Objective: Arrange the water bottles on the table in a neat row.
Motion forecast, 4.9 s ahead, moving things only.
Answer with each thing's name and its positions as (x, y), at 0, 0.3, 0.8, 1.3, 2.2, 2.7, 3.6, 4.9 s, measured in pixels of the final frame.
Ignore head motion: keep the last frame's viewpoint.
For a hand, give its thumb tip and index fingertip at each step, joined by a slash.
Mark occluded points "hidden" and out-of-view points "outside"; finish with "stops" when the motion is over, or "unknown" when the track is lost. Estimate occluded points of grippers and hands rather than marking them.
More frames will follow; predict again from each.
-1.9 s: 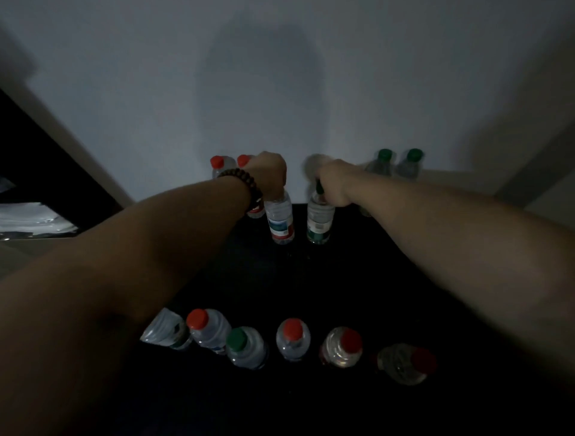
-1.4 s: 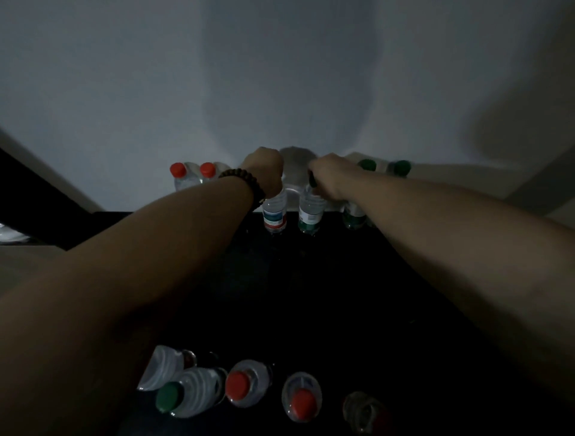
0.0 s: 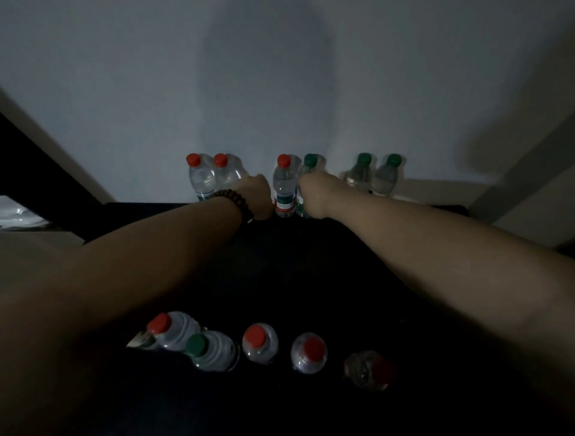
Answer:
red-capped water bottle: (174, 331) (174, 331) (174, 331) (178, 342) (198, 286) (245, 227) (262, 188) (261, 183)
green-capped water bottle: (213, 351) (213, 351) (213, 351) (213, 354) (245, 296) (304, 239) (332, 186) (332, 184)
left hand: (265, 209)/(256, 194) (227, 262)/(223, 248) (177, 295)/(157, 295) (167, 338)/(168, 315) (200, 267)/(179, 262) (246, 204)/(234, 192) (263, 164)/(260, 154) (271, 281)/(261, 276)
right hand: (313, 202)/(308, 199) (271, 250)/(278, 252) (213, 303)/(230, 305) (181, 345)/(209, 341) (240, 287)/(250, 282) (303, 218)/(313, 216) (339, 166)/(338, 161) (313, 213)/(312, 208)

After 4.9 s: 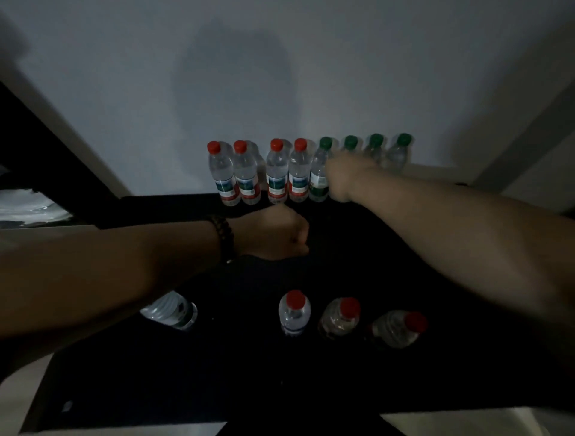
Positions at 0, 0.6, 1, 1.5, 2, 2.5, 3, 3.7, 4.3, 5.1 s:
red-capped water bottle: (295, 313) (294, 317) (255, 283) (164, 255) (138, 256) (210, 238) (318, 227) (359, 217) (351, 216) (242, 225)
green-capped water bottle: (168, 310) (168, 310) (168, 310) (168, 310) (175, 298) (270, 240) (396, 212) (412, 170) (415, 171) (416, 165)
left hand: (306, 249)/(295, 245) (297, 311)/(297, 301) (250, 274)/(249, 270) (147, 243)/(153, 237) (119, 240)/(125, 230) (203, 219)/(205, 211) (325, 202)/(324, 195) (374, 195)/(374, 189) (365, 197)/(363, 189) (238, 201)/(242, 196)
right hand: (337, 187)/(335, 182) (347, 224)/(345, 224) (307, 243)/(314, 247) (146, 307)/(152, 281) (151, 290)/(152, 281) (260, 227)/(261, 218) (406, 190)/(413, 184) (431, 147)/(425, 144) (436, 151)/(436, 125) (291, 204)/(290, 203)

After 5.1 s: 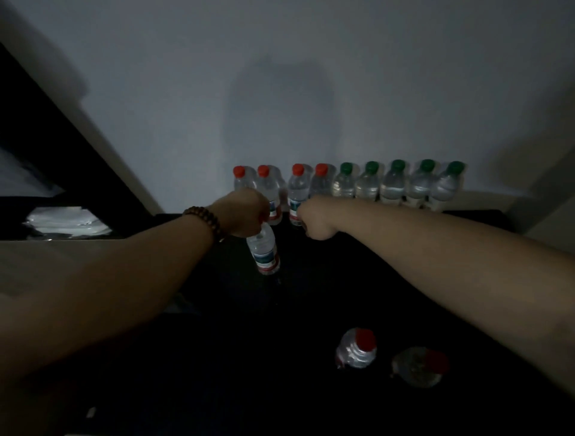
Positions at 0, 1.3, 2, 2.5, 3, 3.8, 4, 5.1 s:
red-capped water bottle: (263, 246) (227, 197) stops
red-capped water bottle: (357, 349) (357, 349) (357, 349) (357, 349) (355, 349) (246, 292) (204, 253) (187, 198)
red-capped water bottle: (420, 367) (420, 367) (420, 367) (420, 367) (415, 369) (294, 284) (245, 251) (206, 198)
left hand: (260, 224)/(264, 219) (215, 178)/(226, 170) (275, 224)/(286, 222) (348, 315)/(365, 307) (366, 336)/(367, 327) (243, 280)/(246, 265) (194, 236)/(195, 226) (175, 177)/(190, 166)
right hand: (310, 229)/(310, 228) (283, 241)/(285, 219) (329, 258)/(334, 254) (395, 300)/(410, 294) (443, 378)/(454, 374) (283, 270)/(284, 255) (233, 233)/(236, 226) (196, 176)/(194, 171)

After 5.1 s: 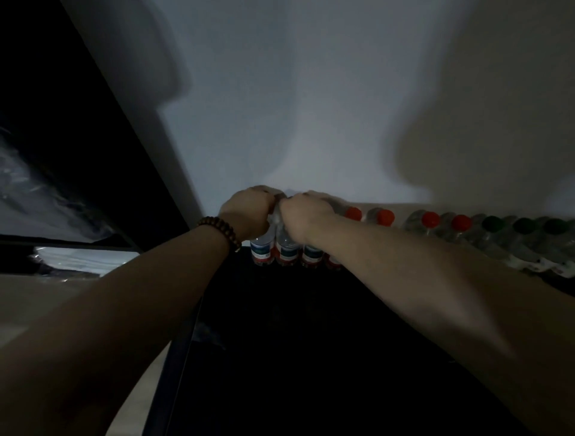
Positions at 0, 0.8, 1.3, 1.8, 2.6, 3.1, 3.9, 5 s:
left hand: (263, 217)/(279, 201) (287, 301)/(278, 280) (283, 310)/(275, 304) (283, 307)/(277, 307) (266, 278)/(257, 265) (260, 278)/(259, 262) (257, 269)/(261, 257) (258, 277)/(262, 260)
right hand: (294, 218)/(287, 208) (325, 281)/(329, 277) (325, 312)/(330, 314) (306, 302)/(311, 295) (278, 287)/(263, 269) (274, 283)/(264, 259) (277, 288)/(265, 256) (277, 291)/(266, 258)

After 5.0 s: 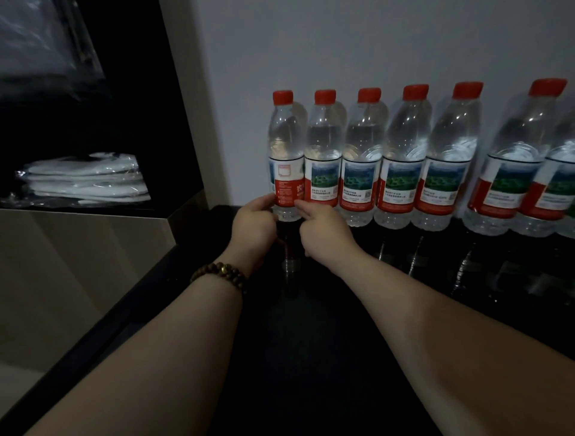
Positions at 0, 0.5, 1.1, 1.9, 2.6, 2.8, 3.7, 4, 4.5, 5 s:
left hand: (279, 222)/(287, 197) (286, 225)/(287, 196) (279, 221)/(276, 197) (282, 220)/(281, 196) (277, 221)/(275, 204) (292, 216)/(300, 202) (319, 242)/(315, 192) (313, 240)/(310, 195) (320, 240)/(311, 194) (314, 236)/(306, 195)
right hand: (305, 230)/(292, 195) (304, 234)/(297, 196) (304, 234)/(299, 195) (307, 234)/(300, 196) (310, 227)/(302, 202) (338, 218)/(328, 203) (337, 223)/(334, 197) (338, 219)/(334, 198) (339, 216)/(333, 198) (342, 215)/(338, 195)

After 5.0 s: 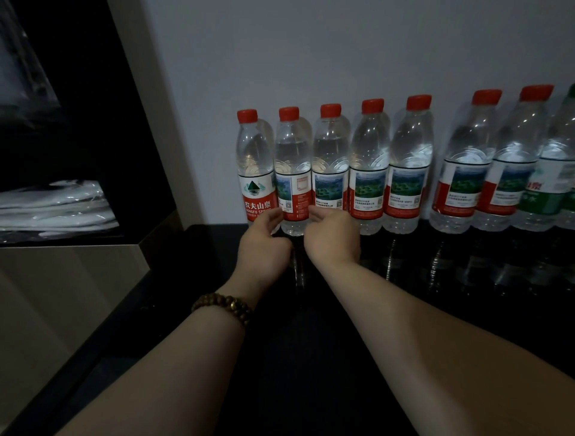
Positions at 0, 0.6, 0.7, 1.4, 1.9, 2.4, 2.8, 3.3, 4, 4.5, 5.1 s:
left hand: (289, 249)/(279, 209) (294, 258)/(286, 210) (293, 258)/(284, 212) (285, 258)/(280, 212) (282, 253)/(279, 214) (285, 256)/(284, 215) (286, 253)/(285, 213) (284, 254)/(282, 211) (289, 253)/(281, 209) (285, 245)/(280, 212) (291, 240)/(298, 239)
right hand: (315, 226)/(310, 206) (313, 228)/(308, 207) (312, 228)/(308, 207) (314, 224)/(306, 206) (315, 222)/(309, 205) (316, 224)/(308, 206) (313, 221)/(307, 207) (316, 223)/(311, 206) (312, 225)/(307, 209) (325, 220)/(315, 211) (352, 248)/(337, 237)

